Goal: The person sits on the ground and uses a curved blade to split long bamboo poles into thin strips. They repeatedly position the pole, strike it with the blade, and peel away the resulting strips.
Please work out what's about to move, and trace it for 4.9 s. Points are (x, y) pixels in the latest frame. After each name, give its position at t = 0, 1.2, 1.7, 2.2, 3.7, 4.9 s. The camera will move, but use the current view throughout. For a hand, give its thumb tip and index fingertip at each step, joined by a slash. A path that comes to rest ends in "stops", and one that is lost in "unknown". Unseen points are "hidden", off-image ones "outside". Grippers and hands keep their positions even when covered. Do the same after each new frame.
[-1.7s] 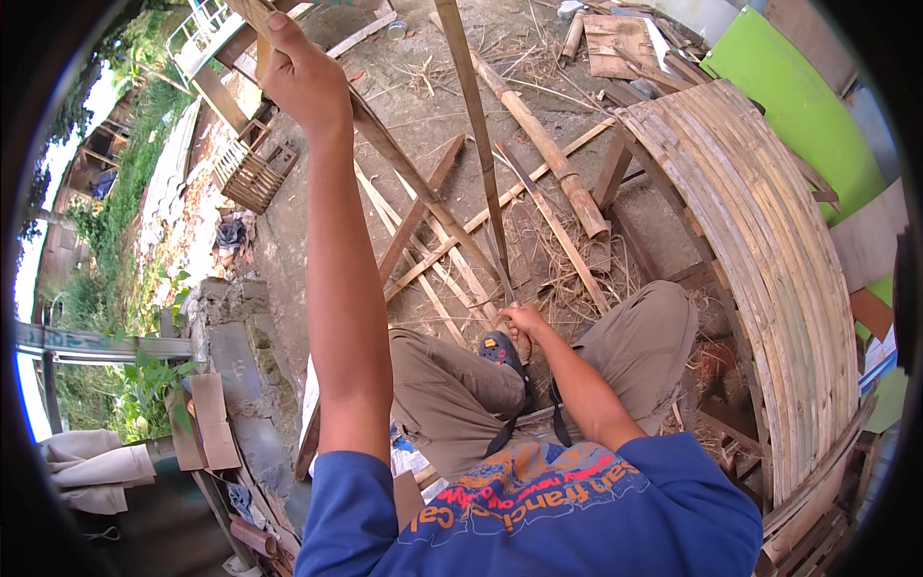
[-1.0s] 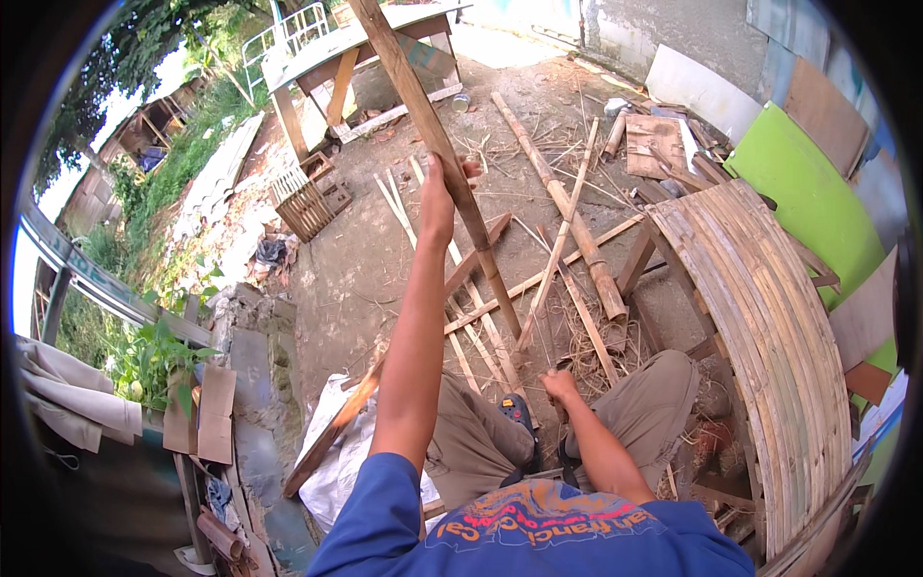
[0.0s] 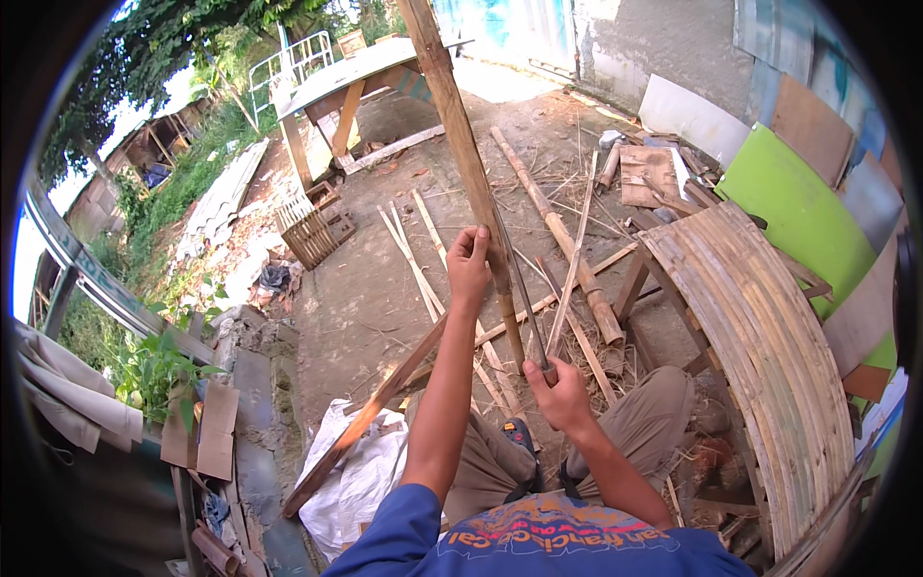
long wide bamboo slat: (473, 180) (479, 202) (571, 217) (455, 198) (489, 202) (527, 247)
curved machete with wooden handle: (531, 317) (554, 279) (577, 301) (521, 343) (514, 364) (576, 318)
left hand: (482, 229)/(491, 236) (489, 250)/(502, 264) (538, 263)/(541, 273) (467, 260)/(480, 274) (475, 209)/(463, 239) (487, 298)/(497, 319)
right hand: (526, 363)/(538, 380) (548, 331)/(558, 341) (565, 331)/(568, 352) (518, 369)/(529, 390) (542, 397)/(561, 400) (599, 367)/(620, 367)

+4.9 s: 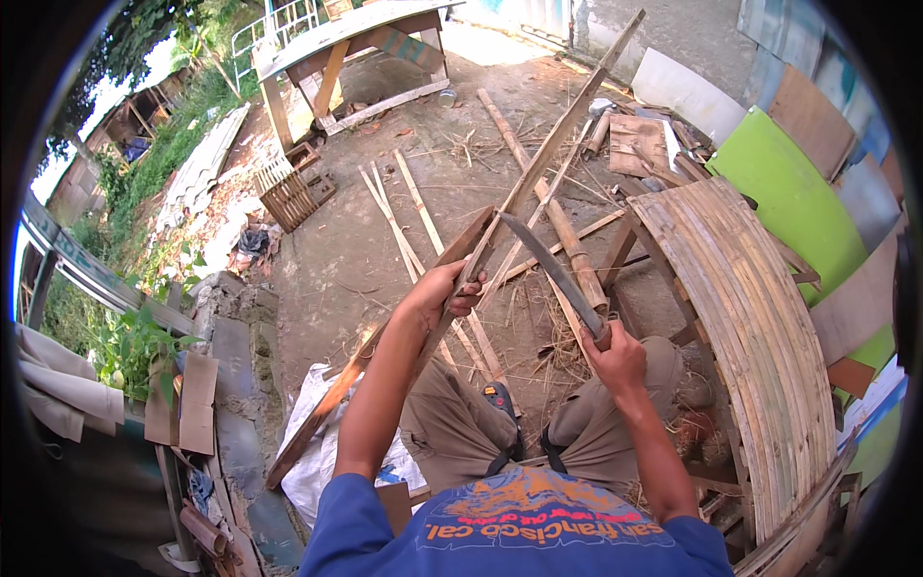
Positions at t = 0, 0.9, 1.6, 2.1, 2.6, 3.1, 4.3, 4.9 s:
long wide bamboo slat: (513, 205) (547, 203) (561, 192) (566, 168) (600, 224) (589, 207) (573, 204) (581, 203)
curved machete with wooden handle: (562, 281) (563, 258) (588, 202) (581, 219) (605, 223) (543, 265) (524, 240) (525, 241)
left hand: (470, 256)/(480, 279) (476, 274)/(478, 307) (477, 267)/(479, 299) (477, 265)/(482, 292) (482, 286)/(474, 316) (500, 260)/(495, 290) (527, 245)/(543, 251) (538, 243)/(554, 258)
right hand: (585, 333)/(606, 334) (588, 308)/(605, 303) (630, 256)/(637, 252) (644, 235)/(649, 230) (669, 231)/(675, 228) (599, 303)/(610, 293) (597, 255)/(609, 253) (601, 264)/(615, 260)

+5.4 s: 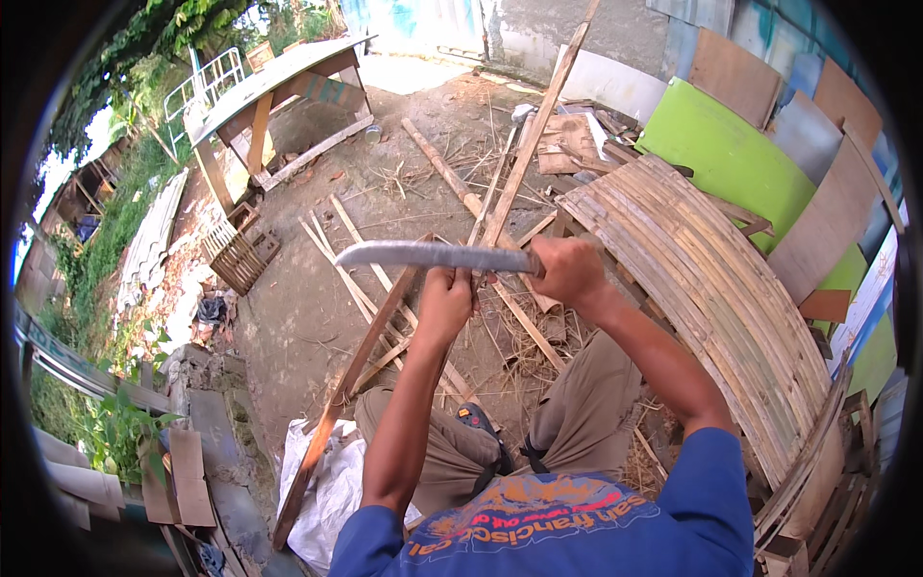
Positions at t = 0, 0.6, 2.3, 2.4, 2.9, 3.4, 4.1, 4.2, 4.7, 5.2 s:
long wide bamboo slat: (500, 212) (495, 202) (512, 211) (513, 210) (538, 250) (516, 235) (511, 224) (509, 226) (515, 238) (494, 273)
curved machete with wooden handle: (461, 257) (459, 214) (613, 155) (643, 137) (694, 177) (651, 198) (651, 219) (692, 190) (648, 190) (497, 293)
left hand: (467, 252)/(483, 255) (468, 240)/(483, 244) (428, 295)/(434, 311) (428, 300)/(429, 311) (416, 329)/(413, 324) (404, 320)/(392, 309) (393, 312)/(381, 294) (400, 311)/(387, 295) (409, 319)/(404, 319) (440, 315)/(449, 338)
right hand: (527, 267)/(544, 260) (543, 240)/(552, 235) (662, 194)/(668, 194) (669, 191)/(672, 192) (707, 220)/(709, 222) (682, 241)/(690, 245) (694, 235)/(703, 234) (697, 232)/(706, 237) (674, 228)/(682, 229) (550, 325)/(559, 314)

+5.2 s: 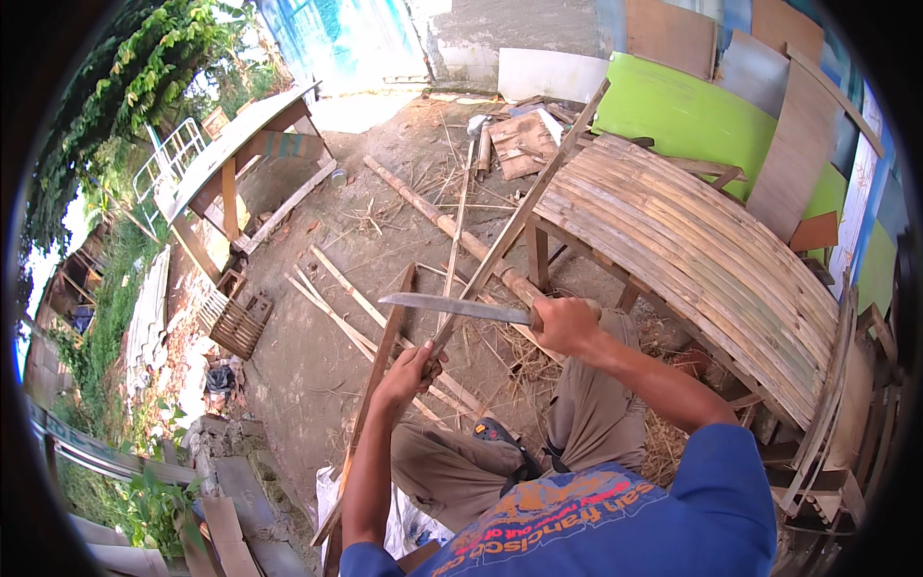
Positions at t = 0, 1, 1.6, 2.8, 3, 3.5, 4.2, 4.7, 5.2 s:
long wide bamboo slat: (473, 291) (463, 254) (481, 259) (483, 236) (481, 241) (503, 254) (356, 203) (441, 288) (367, 264)
curved machete with wooden handle: (480, 310) (440, 269) (491, 199) (548, 165) (552, 172) (587, 157) (556, 218) (534, 198) (449, 180)
left hand: (430, 343)/(445, 362) (483, 300)/(481, 271) (504, 300)/(505, 266) (458, 315)/(467, 319) (452, 324)/(460, 326) (435, 358)/(444, 360) (345, 298)/(361, 298) (399, 367)/(391, 352) (293, 423)/(292, 419)
right hand: (539, 328)/(544, 315) (513, 259)/(519, 254) (542, 236)/(550, 230) (609, 176)/(615, 175) (613, 181)/(618, 178) (641, 165)/(644, 167) (533, 271)/(533, 287) (492, 232)/(488, 240) (398, 218)/(413, 224)

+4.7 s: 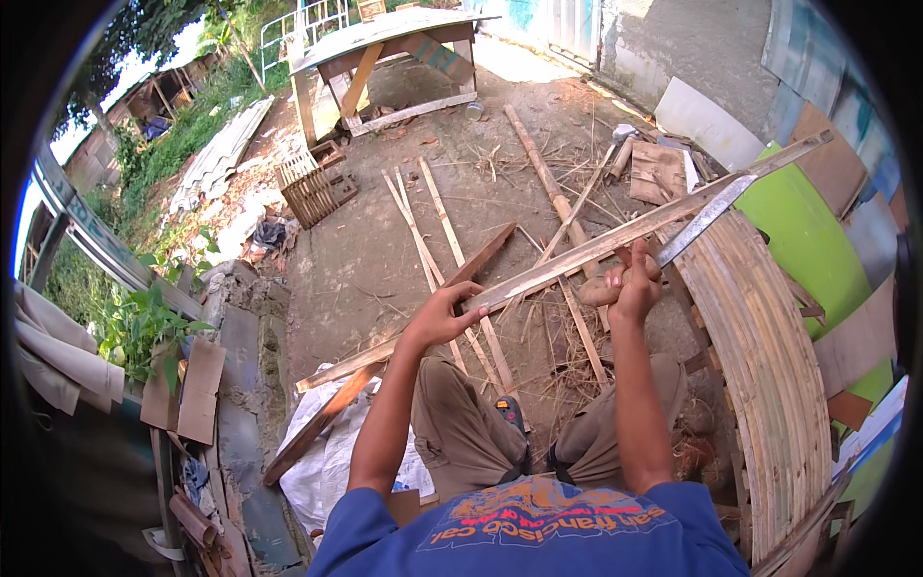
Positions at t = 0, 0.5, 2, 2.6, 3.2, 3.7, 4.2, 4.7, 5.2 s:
long wide bamboo slat: (570, 261) (509, 201) (427, 127) (477, 73) (471, 97) (460, 143) (416, 141) (457, 177) (430, 186)
curved machete with wooden handle: (689, 234) (626, 172) (561, 314) (484, 31) (497, 85) (496, 221) (486, 252) (493, 280) (463, 288)
left hand: (489, 311)/(485, 293) (348, 310)/(345, 306) unknown
right hand: (642, 240)/(630, 244) (563, 177)/(573, 190) (555, 351)/(565, 349) (480, 80)/(490, 113) (493, 126)/(505, 155) (497, 243)/(506, 253) (494, 282)/(509, 293) (495, 314)/(504, 318) (473, 334)/(480, 342)

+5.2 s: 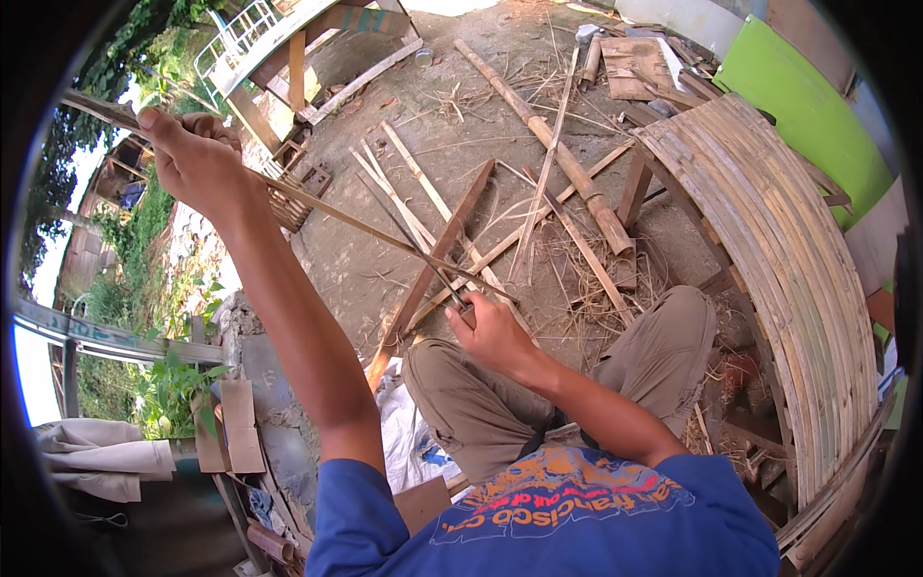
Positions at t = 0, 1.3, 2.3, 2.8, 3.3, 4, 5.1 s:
long wide bamboo slat: (310, 202) (339, 211) (316, 228) (306, 219) (317, 238) (311, 218) (360, 233)
curved machete with wooden handle: (430, 264) (509, 309) (450, 284) (384, 263) (483, 290) (505, 306) (517, 316)
left hand: (139, 118)/(197, 131) (144, 124)/(191, 127) (118, 177)/(167, 165) (115, 169)/(171, 163) (104, 208)/(156, 197) (168, 204)/(230, 156) (274, 222)/(325, 218)
right hand: (452, 313)/(466, 316) (513, 340)/(523, 338) (464, 327)/(476, 324) (428, 316)/(438, 306) (497, 332)/(508, 332) (524, 339)/(531, 337) (533, 344)/(539, 347)

